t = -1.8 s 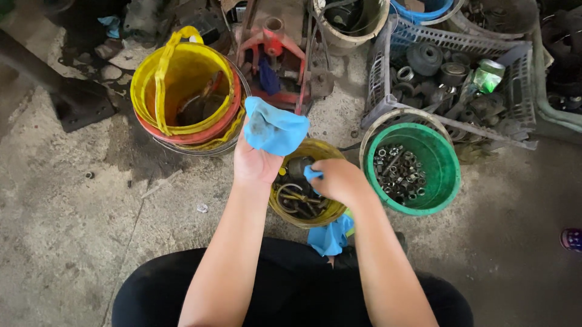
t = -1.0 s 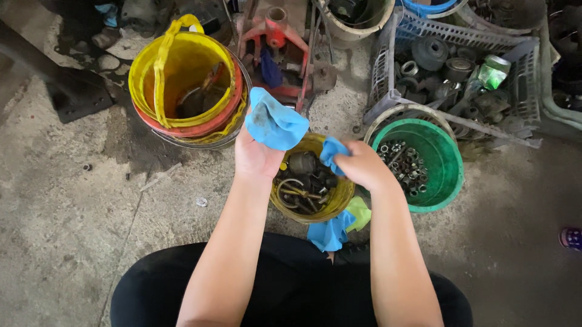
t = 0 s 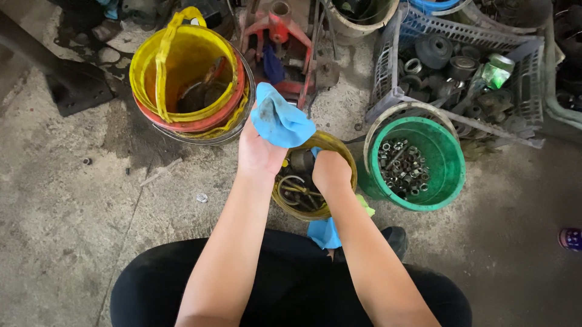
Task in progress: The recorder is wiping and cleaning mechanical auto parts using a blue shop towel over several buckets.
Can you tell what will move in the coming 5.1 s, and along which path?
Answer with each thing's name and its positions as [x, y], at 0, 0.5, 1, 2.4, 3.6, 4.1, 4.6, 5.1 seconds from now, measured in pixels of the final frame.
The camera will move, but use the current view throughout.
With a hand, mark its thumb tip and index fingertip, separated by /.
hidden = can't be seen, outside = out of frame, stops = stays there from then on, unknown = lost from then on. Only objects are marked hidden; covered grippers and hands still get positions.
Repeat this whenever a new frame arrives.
stained blue shop towel: [281, 118] [283, 118] [293, 117] [320, 139] [322, 154] [319, 126] [306, 163] [327, 149]
blue shop towel: [316, 152] [315, 152] [360, 138] [370, 122] [339, 138] [334, 136] [323, 140] [349, 139]
metal hex bolt: hidden hidden [335, 145] [337, 127] hidden hidden hidden hidden
left hand: [256, 107]/[273, 97] [261, 107]/[275, 97] [282, 107]/[289, 91] [322, 137]/[321, 120] [334, 138]/[330, 127] [318, 130]/[317, 126] [311, 127]/[308, 136] [324, 132]/[317, 128]
right hand: [323, 164]/[322, 165] [323, 163]/[322, 164] [349, 149]/[353, 142] [362, 133]/[361, 122] [345, 138]/[351, 130] [338, 136]/[348, 139] [328, 145]/[334, 144] [345, 135]/[346, 132]

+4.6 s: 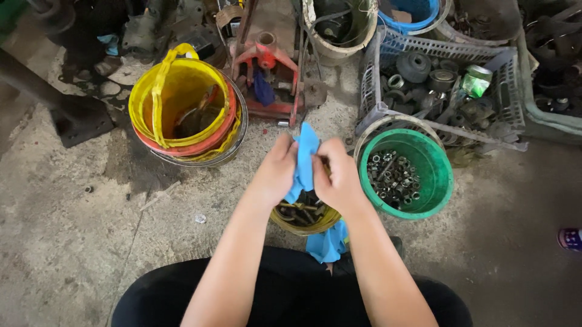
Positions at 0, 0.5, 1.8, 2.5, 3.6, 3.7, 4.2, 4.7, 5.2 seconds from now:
stained blue shop towel: [295, 177] [311, 163] [295, 149] [304, 158] [297, 158] [297, 158] [308, 153] [302, 159] [305, 160]
blue shop towel: [308, 154] [331, 152] [328, 145] [346, 142] [320, 157] [320, 156] [345, 145] [362, 138] [342, 152]
metal hex bolt: hidden hidden [308, 139] [313, 139] hidden hidden [328, 143] [353, 136] hidden
left hand: [297, 143]/[295, 152] [307, 147]/[302, 144] [298, 153]/[300, 131] [304, 148]/[308, 134] [310, 160]/[314, 144] [312, 159]/[314, 144] [299, 138]/[302, 134] [281, 133]/[300, 123] [303, 147]/[301, 143]
right hand: [314, 159]/[318, 158] [327, 149]/[328, 146] [333, 148]/[334, 139] [357, 140]/[352, 126] [325, 157]/[332, 137] [326, 155]/[334, 137] [349, 148]/[354, 129] [372, 147]/[381, 121] [352, 152]/[358, 138]

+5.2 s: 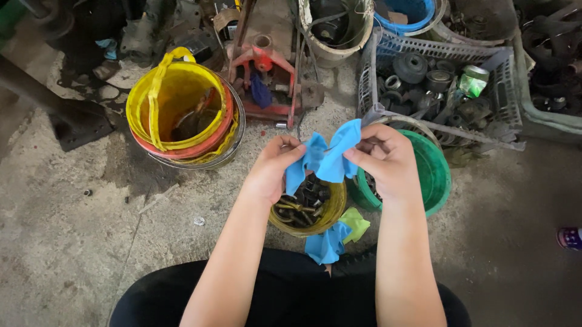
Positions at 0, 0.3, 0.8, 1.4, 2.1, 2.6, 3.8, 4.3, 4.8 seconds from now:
stained blue shop towel: [304, 161] [306, 156] [300, 159] [279, 184] [297, 137] [302, 155] [294, 156] [291, 160] [294, 154]
blue shop towel: [340, 152] [337, 152] [337, 154] [323, 164] [321, 147] [325, 146] [336, 149] stops
metal hex bolt: hidden hidden hidden hidden hidden [316, 147] [293, 134] stops
left hand: [301, 148]/[299, 143] [304, 150]/[303, 147] [299, 156]/[293, 153] [271, 161]/[269, 159] [296, 156]/[308, 147] [299, 158]/[297, 142] [287, 141]/[294, 133] [279, 132]/[294, 136] [282, 134]/[297, 134]
right hand: [349, 152]/[355, 138] [346, 151]/[351, 139] [346, 152]/[350, 139] [332, 164]/[334, 150] [326, 156]/[326, 135] [324, 156]/[332, 145] [348, 135]/[335, 131] [342, 136]/[336, 134] [339, 139]/[334, 136]

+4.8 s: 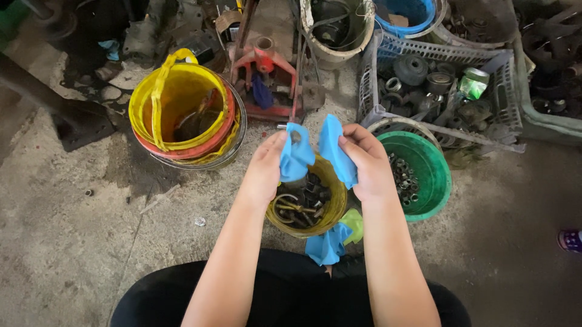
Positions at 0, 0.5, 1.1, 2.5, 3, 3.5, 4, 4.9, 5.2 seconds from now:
stained blue shop towel: [296, 154] [301, 168] [300, 164] [304, 163] [308, 156] [308, 159] [302, 163] [299, 145] [303, 147]
blue shop towel: [336, 151] [329, 154] [336, 151] [330, 165] [335, 156] [333, 157] [335, 157] [345, 150] [330, 162]
metal hex bolt: [296, 137] hidden hidden hidden hidden [316, 145] [313, 147] [305, 137] hidden
left hand: [283, 134]/[299, 135] [305, 164]/[305, 152] [292, 138]/[305, 132] [297, 139]/[302, 140] [319, 162]/[307, 141] [296, 139]/[297, 142] [303, 148]/[307, 138] [294, 146]/[290, 134] [301, 149]/[300, 139]
right hand: [340, 139]/[336, 136] [333, 145]/[329, 138] [340, 141]/[336, 136] [316, 167]/[321, 147] [327, 156]/[334, 138] [330, 154]/[334, 136] [331, 155]/[340, 135] [368, 132]/[350, 127] [341, 149]/[331, 135]

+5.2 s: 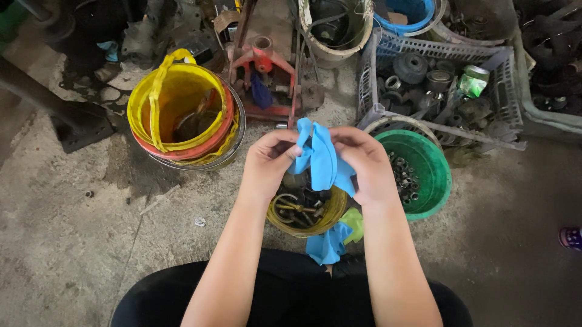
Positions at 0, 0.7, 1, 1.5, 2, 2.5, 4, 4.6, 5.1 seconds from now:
stained blue shop towel: [302, 147] [304, 162] [309, 160] [307, 163] [308, 170] [304, 164] [308, 175] [302, 167] [310, 163]
blue shop towel: [329, 162] [319, 163] [322, 164] [320, 160] [330, 171] [316, 161] [333, 172] [315, 165] [324, 167]
left hand: [300, 149]/[300, 139] [295, 149]/[292, 142] [300, 157]/[302, 142] [303, 150]/[296, 144] [311, 159]/[306, 150] [304, 146]/[300, 146] [314, 158]/[307, 150] [301, 147]/[298, 143] [310, 153]/[301, 145]
right hand: [340, 149]/[330, 135] [315, 159]/[323, 154] [322, 153]/[327, 152] [317, 161]/[320, 157] [325, 157]/[328, 156] [321, 162]/[322, 161] [326, 155]/[320, 145] [315, 167]/[318, 158] [316, 158]/[323, 155]

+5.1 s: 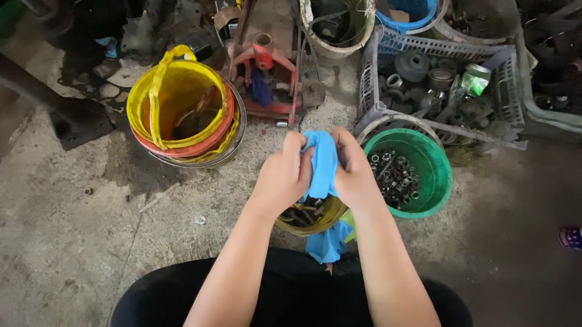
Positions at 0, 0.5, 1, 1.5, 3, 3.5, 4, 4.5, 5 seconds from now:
stained blue shop towel: [312, 162] [308, 161] [310, 162] [311, 160] [313, 162] [294, 167] [298, 158] [280, 145] [256, 155]
blue shop towel: [326, 165] [321, 163] [322, 162] [326, 163] [328, 174] [321, 168] [325, 163] [323, 155] [347, 153]
left hand: [312, 151]/[302, 143] [305, 145]/[301, 140] [304, 145]/[299, 141] [307, 146]/[301, 141] [309, 150]/[302, 144] [294, 142]/[304, 139] [291, 140]/[304, 132] [269, 131]/[282, 122] [237, 136]/[255, 131]
right hand: [317, 157]/[324, 153] [321, 158]/[326, 153] [320, 156]/[329, 151] [325, 151]/[332, 151] [326, 148]/[327, 149] [313, 167]/[315, 151] [321, 154]/[326, 145] [341, 147]/[347, 137] [370, 137]/[369, 129]

